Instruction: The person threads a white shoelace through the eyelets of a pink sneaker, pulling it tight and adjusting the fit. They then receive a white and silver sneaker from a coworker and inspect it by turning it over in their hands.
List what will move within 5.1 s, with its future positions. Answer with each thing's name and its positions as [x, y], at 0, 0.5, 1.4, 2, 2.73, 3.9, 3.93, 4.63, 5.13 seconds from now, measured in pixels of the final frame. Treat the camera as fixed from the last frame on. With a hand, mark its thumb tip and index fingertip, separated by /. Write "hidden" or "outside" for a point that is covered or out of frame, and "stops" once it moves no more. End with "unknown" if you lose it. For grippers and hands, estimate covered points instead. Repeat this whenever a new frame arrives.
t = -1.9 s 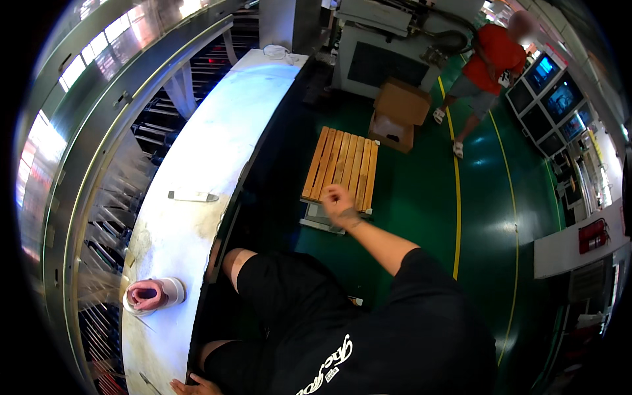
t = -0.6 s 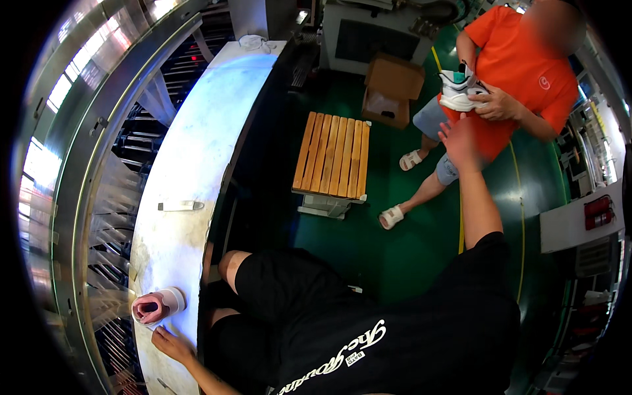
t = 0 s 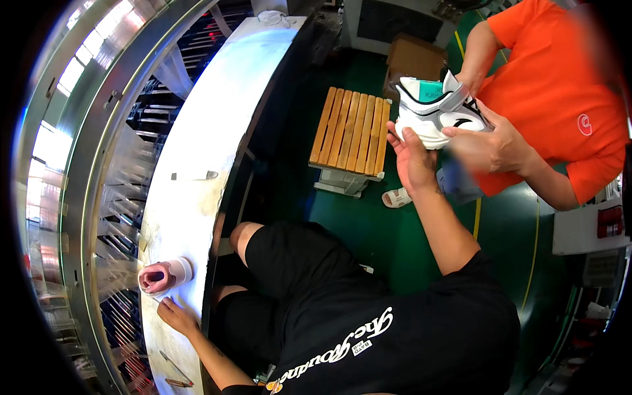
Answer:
white and silver sneaker: [444, 118] [361, 193] [213, 318] [219, 324] [220, 335] [217, 329] [218, 327] [237, 311] [236, 304]
left hand: [165, 299]/[166, 299] [202, 283]/[186, 274] [226, 307]/[232, 238] [242, 310]/[227, 247] [249, 318]/[223, 252] [247, 314]/[220, 252] [248, 312]/[220, 253] [253, 303]/[229, 251] [252, 305]/[231, 250]
right hand: [406, 130]/[408, 115] [311, 224]/[309, 210] unknown

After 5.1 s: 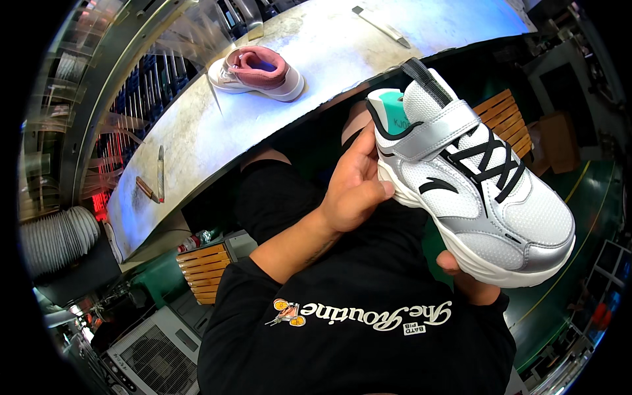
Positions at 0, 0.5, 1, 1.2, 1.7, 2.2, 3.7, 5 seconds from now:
white and silver sneaker: [468, 178] [471, 172] [468, 177] [465, 175] [463, 165] [454, 173] [451, 168] [449, 157]
left hand: [391, 184]/[400, 114] [401, 182]/[399, 111] [399, 181]/[395, 112] [394, 179]/[397, 114] [393, 176]/[393, 114] [380, 173]/[392, 117] [378, 183]/[390, 119] [393, 178]/[368, 110]
right hand: [433, 279]/[457, 201] [438, 275]/[458, 195] [433, 274]/[448, 197] [425, 266]/[438, 189] [431, 258]/[453, 174] [415, 258]/[425, 177] [409, 256]/[430, 179] [480, 234]/[485, 155]

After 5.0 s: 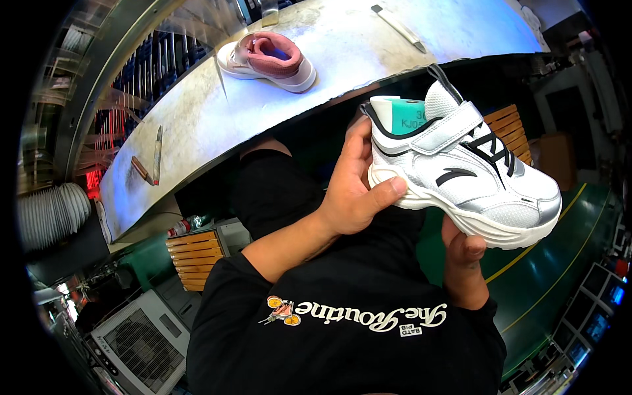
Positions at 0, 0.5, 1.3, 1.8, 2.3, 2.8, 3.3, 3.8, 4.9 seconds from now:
white and silver sneaker: [459, 169] [455, 173] [452, 177] [453, 175] [450, 174] [447, 175] [449, 175] [448, 187] [442, 190]
left hand: [402, 184]/[382, 112] [390, 178]/[379, 119] stops
right hand: [480, 248]/[492, 171] [463, 252]/[481, 174] [414, 257]/[458, 181] [409, 257]/[448, 184] [412, 256]/[446, 184] [415, 257]/[443, 184] [419, 258]/[441, 185] unknown

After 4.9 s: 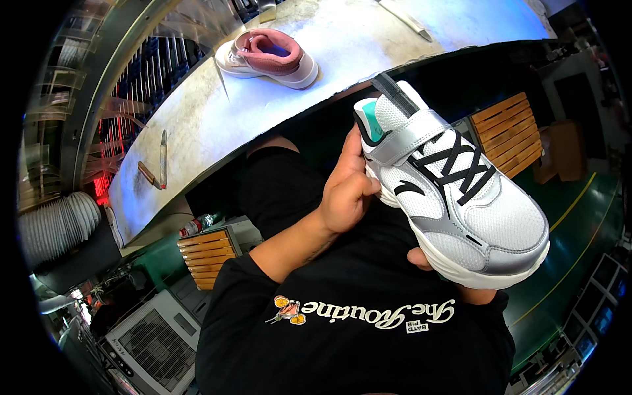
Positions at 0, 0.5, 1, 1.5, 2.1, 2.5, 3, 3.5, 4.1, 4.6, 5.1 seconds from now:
white and silver sneaker: [447, 184] [449, 180] [447, 186] [452, 182] [459, 173] [458, 170] [398, 114] [326, 101] [273, 88] [203, 109] [247, 81]
pink and white sneaker: [268, 58] [268, 58] [268, 58] [268, 58] [268, 58] [268, 58] [268, 58] [268, 58] [268, 58] [274, 49] [321, 15]
left hand: [372, 186]/[379, 114] [374, 186]/[380, 115] [372, 190]/[378, 117] [375, 194]/[379, 115] [392, 188]/[378, 114] [391, 190]/[373, 120] [352, 148]/[320, 102] [288, 146]/[265, 108] [236, 131]/[237, 92] [196, 134]/[176, 133] [238, 110]/[207, 101]

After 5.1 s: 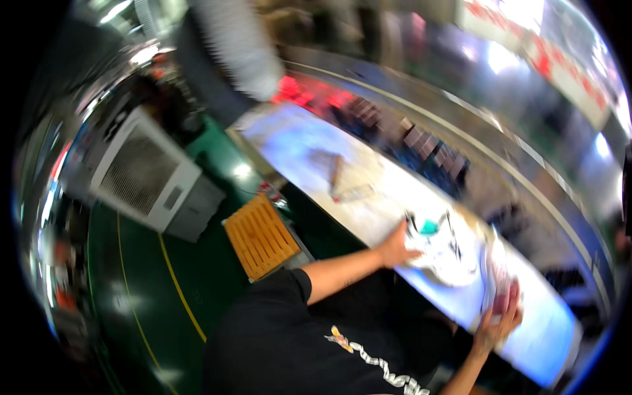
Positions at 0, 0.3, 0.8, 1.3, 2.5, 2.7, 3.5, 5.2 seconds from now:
white and silver sneaker: [442, 251] [438, 260] [437, 256] [436, 257] [433, 259] stops
left hand: [421, 253]/[417, 218] [422, 258]/[424, 227] [418, 257]/[421, 225] [415, 258]/[418, 224] [412, 261]/[415, 222] stops
right hand: [492, 306]/[513, 291] [440, 290]/[472, 269] [438, 277]/[467, 259] [439, 277]/[467, 262] [437, 282]/[465, 266] [436, 282]/[465, 267] [437, 279]/[465, 267] [441, 289]/[464, 268]

